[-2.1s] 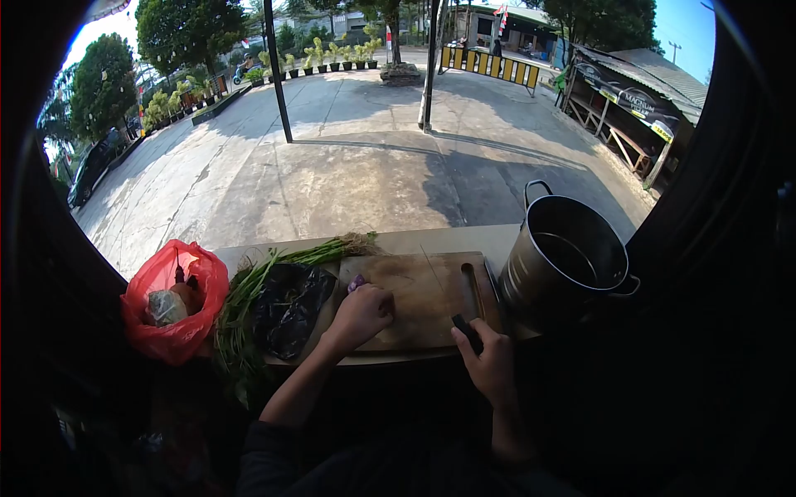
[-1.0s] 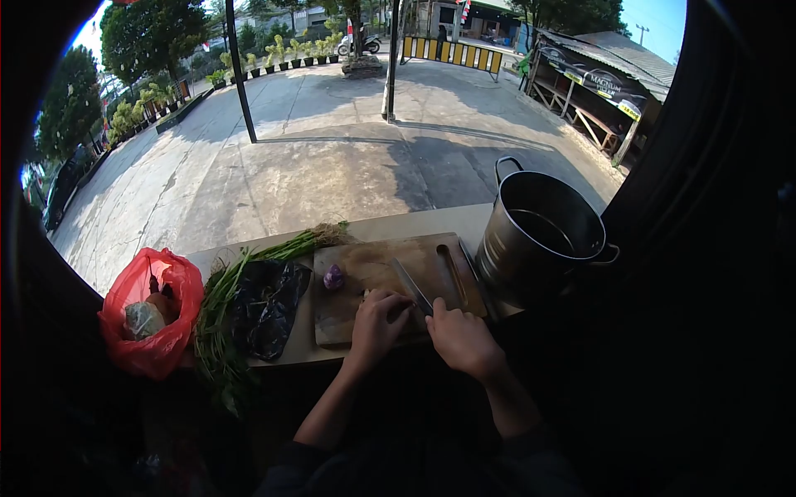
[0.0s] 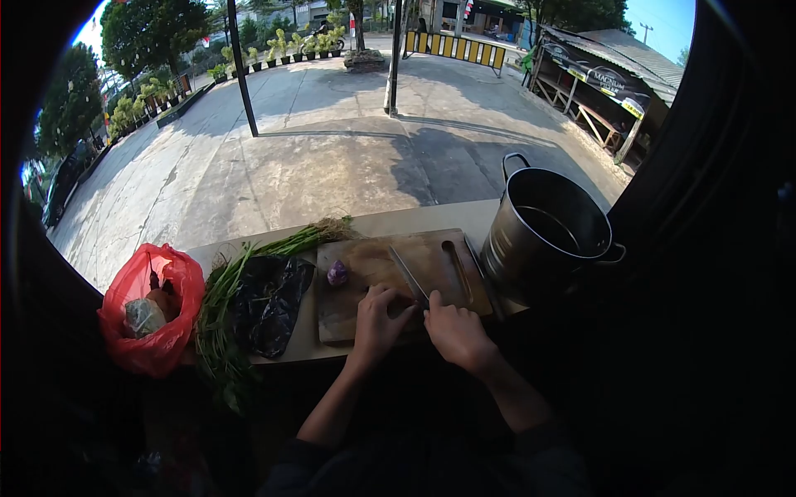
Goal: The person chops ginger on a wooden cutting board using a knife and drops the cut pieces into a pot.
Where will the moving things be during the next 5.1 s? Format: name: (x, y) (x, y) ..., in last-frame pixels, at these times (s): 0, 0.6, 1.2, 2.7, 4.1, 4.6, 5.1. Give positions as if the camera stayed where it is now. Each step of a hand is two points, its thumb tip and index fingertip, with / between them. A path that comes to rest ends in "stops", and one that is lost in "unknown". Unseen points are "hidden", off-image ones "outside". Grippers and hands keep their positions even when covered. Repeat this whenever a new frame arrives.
black-handled kitchen knife: (415, 283) (409, 281) (411, 288) (446, 279) (554, 232) (445, 241) (405, 281)
left hand: (413, 311)/(409, 299) (408, 309)/(409, 298) (405, 308)/(407, 299) (419, 301)/(421, 293) (557, 188)/(553, 182) (394, 243)/(376, 239) (360, 291)/(360, 285)
right hand: (425, 313)/(437, 308) (416, 314)/(428, 309) (419, 323)/(433, 320) (464, 317)/(477, 309) (558, 259)/(575, 251) (470, 275)/(488, 266) (430, 308)/(444, 299)

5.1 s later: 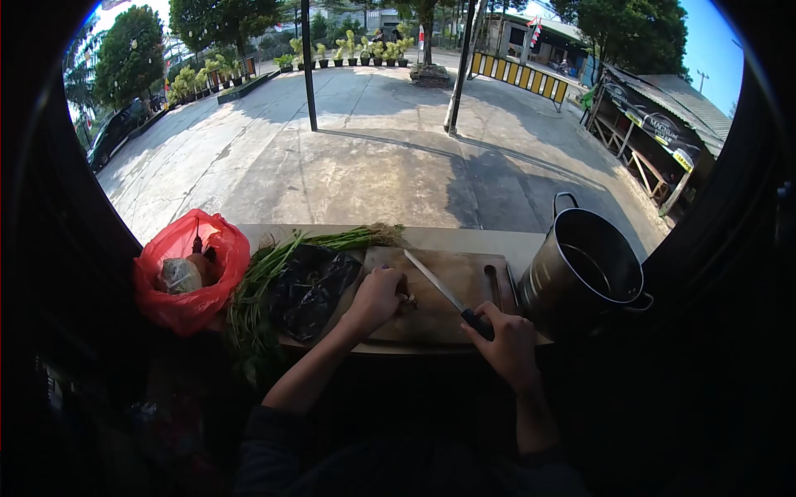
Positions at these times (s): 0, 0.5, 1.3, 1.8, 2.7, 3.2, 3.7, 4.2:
black-handled kitchen knife: (448, 294) (467, 310) (460, 311) (456, 302) (451, 297) (447, 297) (465, 302) (501, 285)
small ginger piece: (409, 298) (452, 313) (449, 310) (450, 309) (450, 312) (446, 310) (475, 300) (516, 286)
left hand: (401, 297)/(402, 291) (449, 320)/(452, 313) (447, 312)/(447, 305) (446, 314)/(449, 306) (445, 320)/(450, 305) (445, 316)/(445, 304) (445, 310)/(444, 304) (504, 293)/(511, 284)
right hand: (465, 324)/(480, 318) (473, 331)/(483, 336) (463, 340)/(476, 343) (457, 334)/(470, 334) (458, 330)/(470, 328) (457, 329)/(470, 321) (482, 340)/(496, 330) (519, 332)/(535, 322)

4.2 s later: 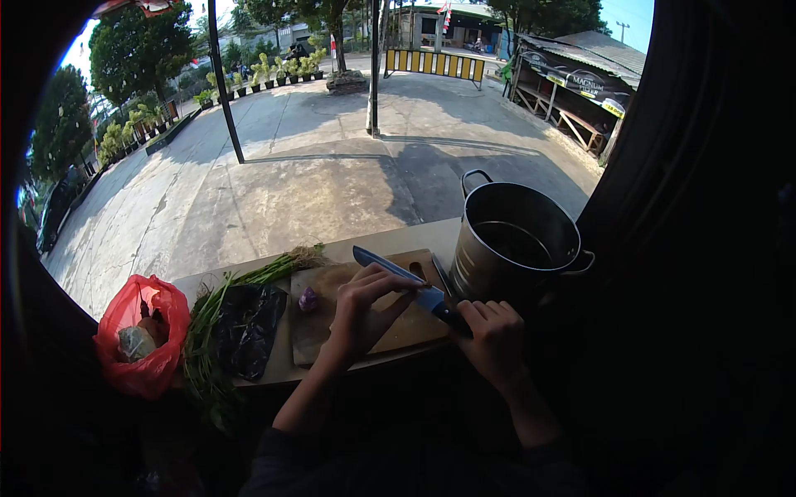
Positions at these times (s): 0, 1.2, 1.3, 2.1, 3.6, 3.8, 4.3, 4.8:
black-handled kitchen knife: (417, 283) (541, 235) (534, 235) (516, 244) (386, 317) (391, 312) (387, 310) (383, 312)
small ginger piece: hidden hidden hidden (342, 317) (342, 324) (377, 319) (385, 324) (384, 325)
left hand: (415, 293)/(419, 283) (507, 241)/(521, 226) (500, 235)/(513, 218) (430, 314)/(430, 310) (343, 330)/(341, 322) (377, 327)/(375, 317) stops
right hand: (449, 326)/(462, 313) (548, 275)/(561, 277) (545, 278)/(557, 279) (525, 301)/(537, 303) (401, 345)/(415, 346) (406, 342)/(420, 343) (399, 334)/(414, 334) (393, 346)/(408, 345)

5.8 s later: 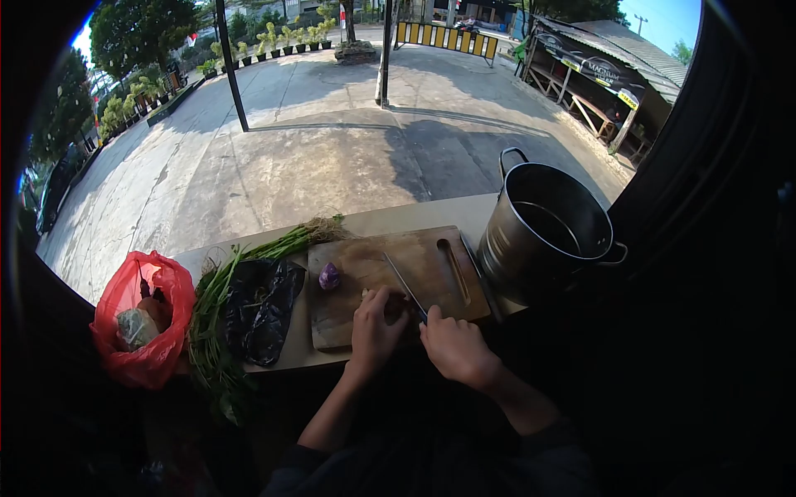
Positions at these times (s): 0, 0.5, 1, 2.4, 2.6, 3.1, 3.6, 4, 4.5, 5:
black-handled kitchen knife: (409, 291) (407, 290) (396, 288) (392, 284) (397, 284) (420, 274) (417, 270) (458, 234) (572, 163) (580, 174)
small ginger piece: (407, 304) (405, 306) (403, 308) (406, 303) (407, 302) (416, 303) (405, 300) (420, 284) hidden hidden
left hand: (408, 309)/(401, 296) (403, 307)/(398, 301) (402, 310)/(397, 296) (406, 306)/(400, 296) (406, 303)/(400, 295) (419, 300)/(411, 291) (407, 300)/(406, 294) (425, 284)/(421, 280) (570, 201)/(560, 196) (522, 222)/(511, 207)
right hand: (421, 329)/(436, 325) (416, 328)/(433, 328) (420, 329)/(432, 321) (419, 314)/(430, 305) (426, 314)/(437, 304) (437, 312)/(450, 306) (429, 320)/(442, 300) (460, 282)/(474, 266) (573, 215)/(586, 204) (569, 226)/(577, 223)

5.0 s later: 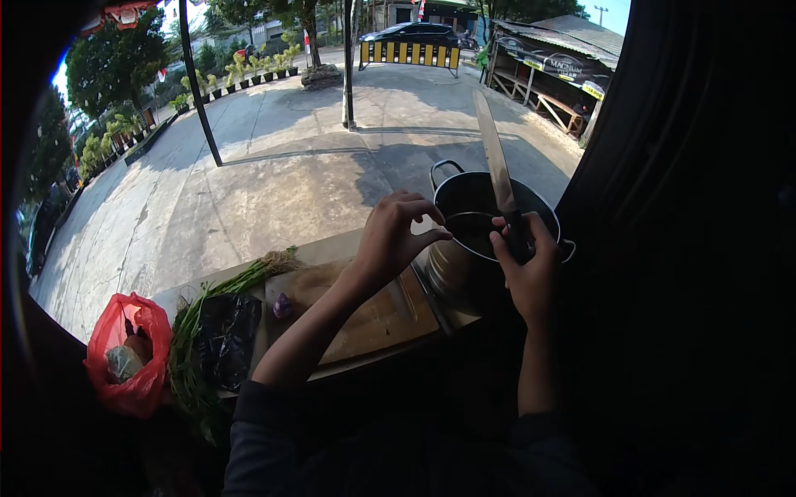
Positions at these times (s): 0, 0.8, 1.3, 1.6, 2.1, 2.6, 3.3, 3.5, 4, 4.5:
black-handled kitchen knife: (500, 178) (524, 189) (492, 222) (373, 283) (359, 308) (375, 321) (356, 315) (359, 315) (348, 311) (364, 297)
small ginger piece: (315, 320) (315, 320) (315, 320) (315, 320) (315, 320) (363, 329) stops
left hand: (447, 236)/(434, 222) (444, 260)/(447, 251) (424, 219)/(427, 214) (322, 303)/(322, 290) (315, 323)/(317, 315) (361, 336)/(363, 324) (362, 337)/(357, 326) (359, 338)/(356, 326) (357, 339)/(354, 328) (363, 334)/(362, 320)
right hand: (494, 234)/(504, 228) (505, 251)/(511, 246) (484, 277)/(487, 277) (387, 322)/(394, 325) (371, 341)/(377, 342) (389, 351)/(402, 350) (375, 349)/(387, 343) (379, 343)/(392, 337) (370, 340)/(381, 333) (385, 329)/(398, 333)

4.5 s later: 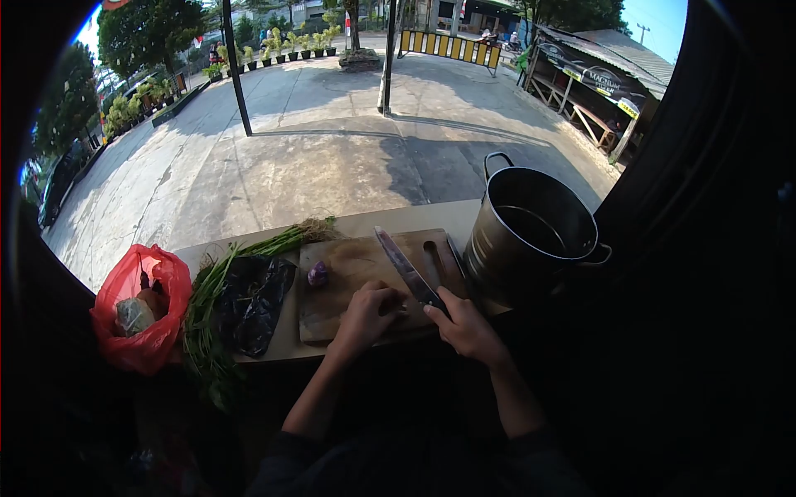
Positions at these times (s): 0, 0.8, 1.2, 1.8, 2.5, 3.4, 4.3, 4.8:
black-handled kitchen knife: (409, 272) (497, 236) (567, 220) (520, 214) (568, 227) (400, 260) (554, 257) (438, 267)
small ginger piece: (402, 308) (451, 221) (542, 207) hidden hidden hidden hidden hidden
left hand: (400, 310)/(400, 297) (450, 227)/(450, 218) (538, 212)/(543, 203) (416, 296)/(421, 289) (538, 217)/(543, 206) (379, 273)/(399, 273) (533, 193)/(546, 183) (390, 273)/(389, 259)
right hand: (427, 307)/(437, 313) (506, 284)/(502, 294) (561, 265)/(553, 272) (520, 261)/(513, 269) (560, 276)/(552, 283) (413, 296)/(408, 303) (543, 302)/(536, 310) (455, 306)/(449, 309)

